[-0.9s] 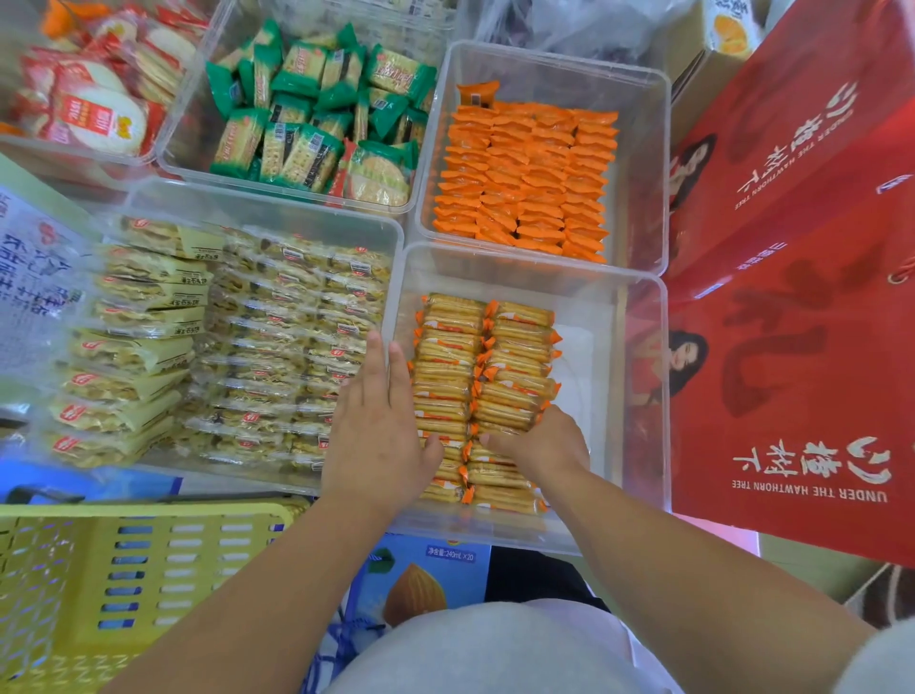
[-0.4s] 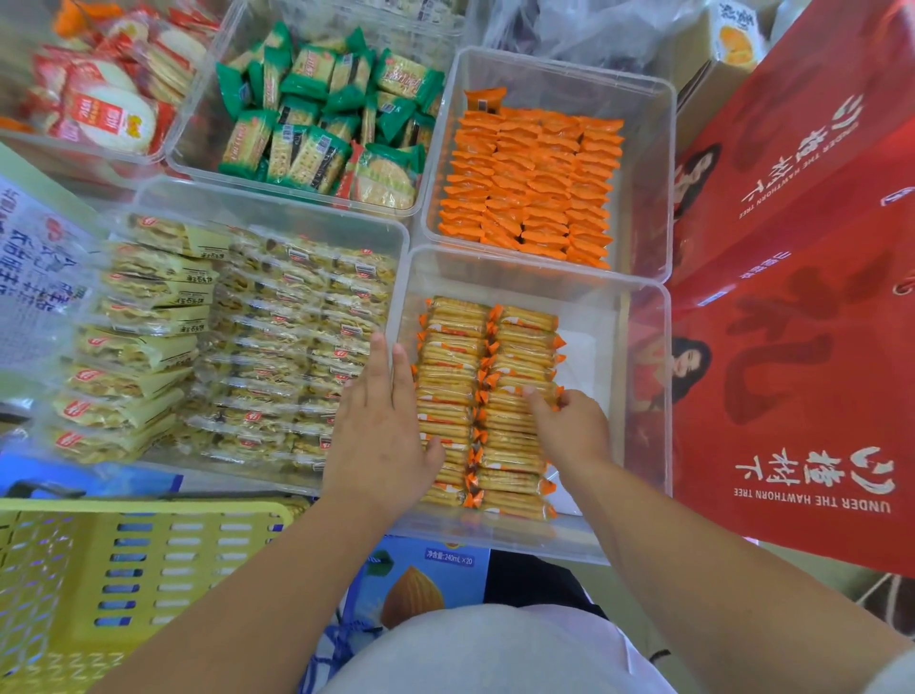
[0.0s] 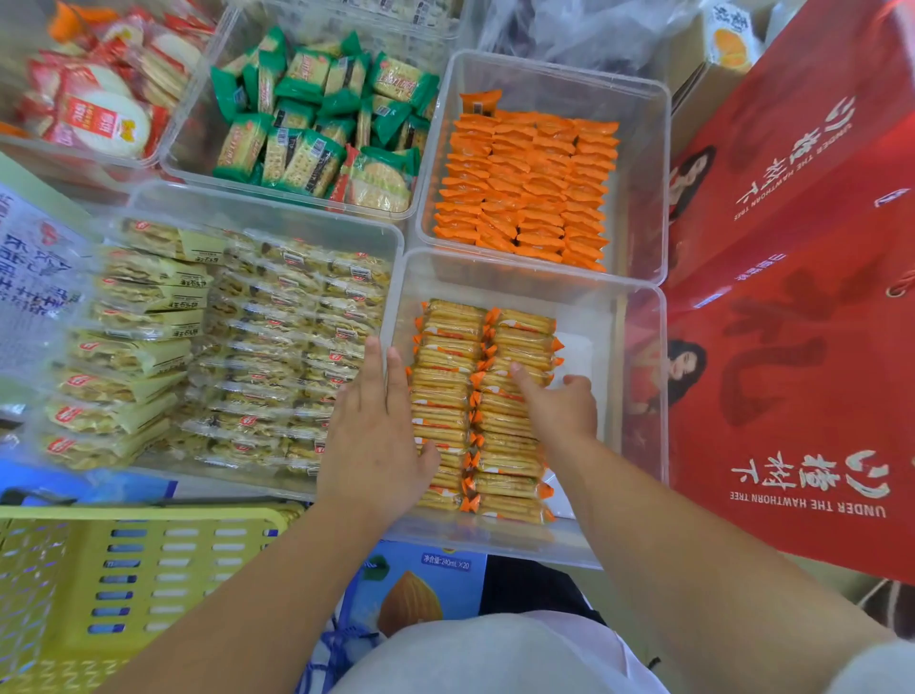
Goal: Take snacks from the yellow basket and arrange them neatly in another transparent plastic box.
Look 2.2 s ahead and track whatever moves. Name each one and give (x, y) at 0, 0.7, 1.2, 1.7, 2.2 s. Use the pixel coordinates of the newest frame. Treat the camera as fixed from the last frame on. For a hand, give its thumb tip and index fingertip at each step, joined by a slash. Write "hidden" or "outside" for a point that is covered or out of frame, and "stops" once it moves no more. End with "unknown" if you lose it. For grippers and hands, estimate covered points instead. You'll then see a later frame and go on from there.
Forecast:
left hand: (439, 439)/(385, 348) (439, 440)/(386, 348) (491, 360)/(473, 300) (486, 364)/(471, 314) (441, 474)/(419, 396)
right hand: (513, 363)/(555, 377) (489, 369)/(541, 305) (495, 360)/(520, 318) (488, 364)/(497, 321) (501, 497)/(516, 406)

